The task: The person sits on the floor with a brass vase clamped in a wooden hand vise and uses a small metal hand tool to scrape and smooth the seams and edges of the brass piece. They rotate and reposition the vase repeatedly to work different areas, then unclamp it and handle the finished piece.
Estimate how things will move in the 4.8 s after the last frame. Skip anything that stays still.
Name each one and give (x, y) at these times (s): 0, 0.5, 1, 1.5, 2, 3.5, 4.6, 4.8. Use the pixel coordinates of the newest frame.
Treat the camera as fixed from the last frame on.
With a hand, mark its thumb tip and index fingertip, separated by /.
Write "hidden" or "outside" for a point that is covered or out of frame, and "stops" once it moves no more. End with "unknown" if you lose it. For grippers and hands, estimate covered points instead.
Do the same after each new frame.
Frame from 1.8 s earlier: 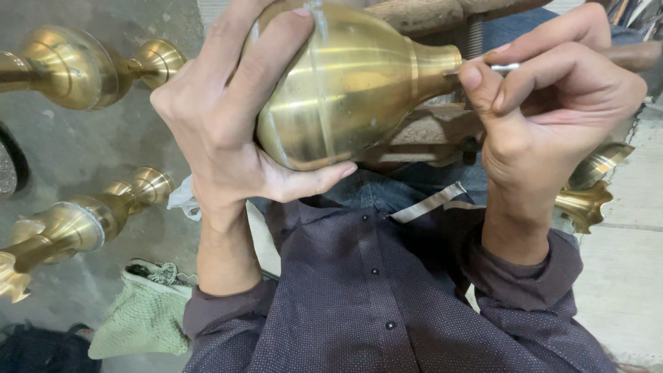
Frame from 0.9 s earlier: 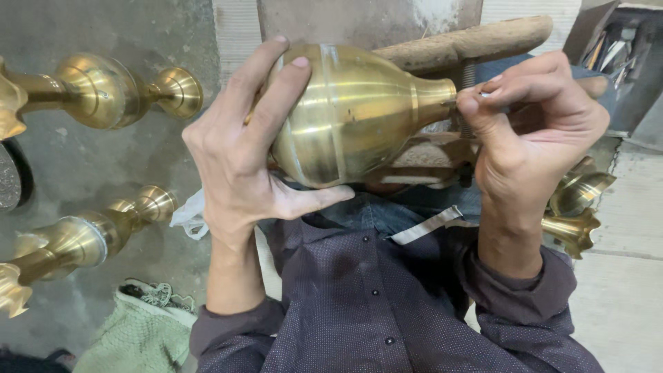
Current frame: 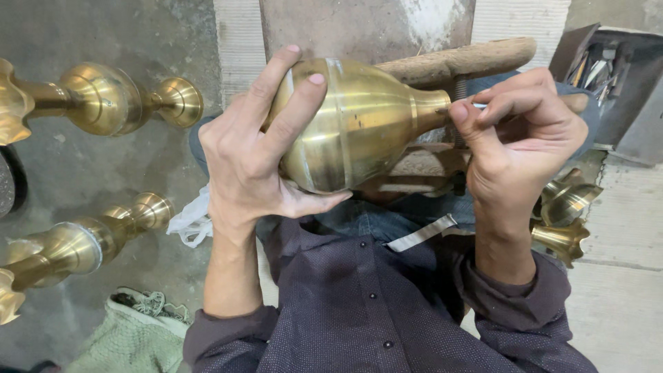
left hand: (345, 178)/(320, 80) (350, 178)/(317, 70) (356, 175)/(316, 71) (348, 181)/(308, 69) (349, 183)/(306, 63) (345, 179)/(306, 71) (350, 179)/(307, 75) (341, 179)/(300, 70)
right hand: (454, 101)/(482, 118) (455, 108)/(484, 134) (452, 106)/(487, 140) (452, 106)/(481, 136) (449, 101)/(484, 137) (449, 111)/(486, 142) stops

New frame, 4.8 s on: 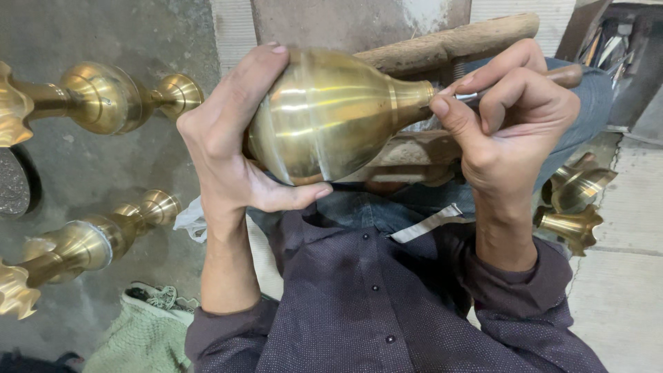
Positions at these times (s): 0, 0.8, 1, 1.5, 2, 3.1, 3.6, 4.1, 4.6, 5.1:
left hand: (331, 170)/(280, 58) (334, 174)/(290, 72) (329, 172)/(284, 66) (320, 184)/(262, 54) (334, 181)/(280, 69) (334, 174)/(269, 65) (315, 168)/(258, 53) (324, 179)/(269, 59) (305, 168)/(258, 54) (321, 172)/(259, 65)

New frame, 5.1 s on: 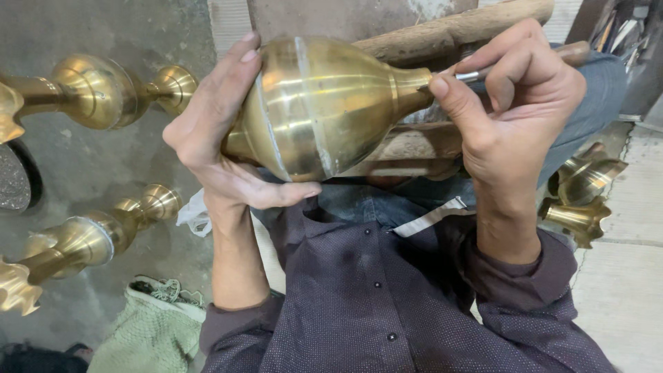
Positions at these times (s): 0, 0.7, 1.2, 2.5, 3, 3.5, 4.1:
bulbous brass vase body: (318, 108) (315, 110) (316, 109) (315, 112) (314, 115) (308, 121) (343, 121)
metal scraper with wooden handle: (501, 69) (499, 71) (499, 73) (499, 74) (500, 80) (531, 103) outside
left hand: (319, 170)/(251, 56) (316, 184)/(237, 41) (314, 170)/(248, 53) (298, 166)/(242, 43) (289, 157)/(249, 46) (268, 163)/(248, 49) (281, 144)/(264, 66)
right hand: (434, 75)/(495, 110) (435, 79)/(494, 107) (435, 83)/(495, 111) (433, 82)/(491, 112) (433, 87)/(494, 119) (479, 111)/(523, 136) outside

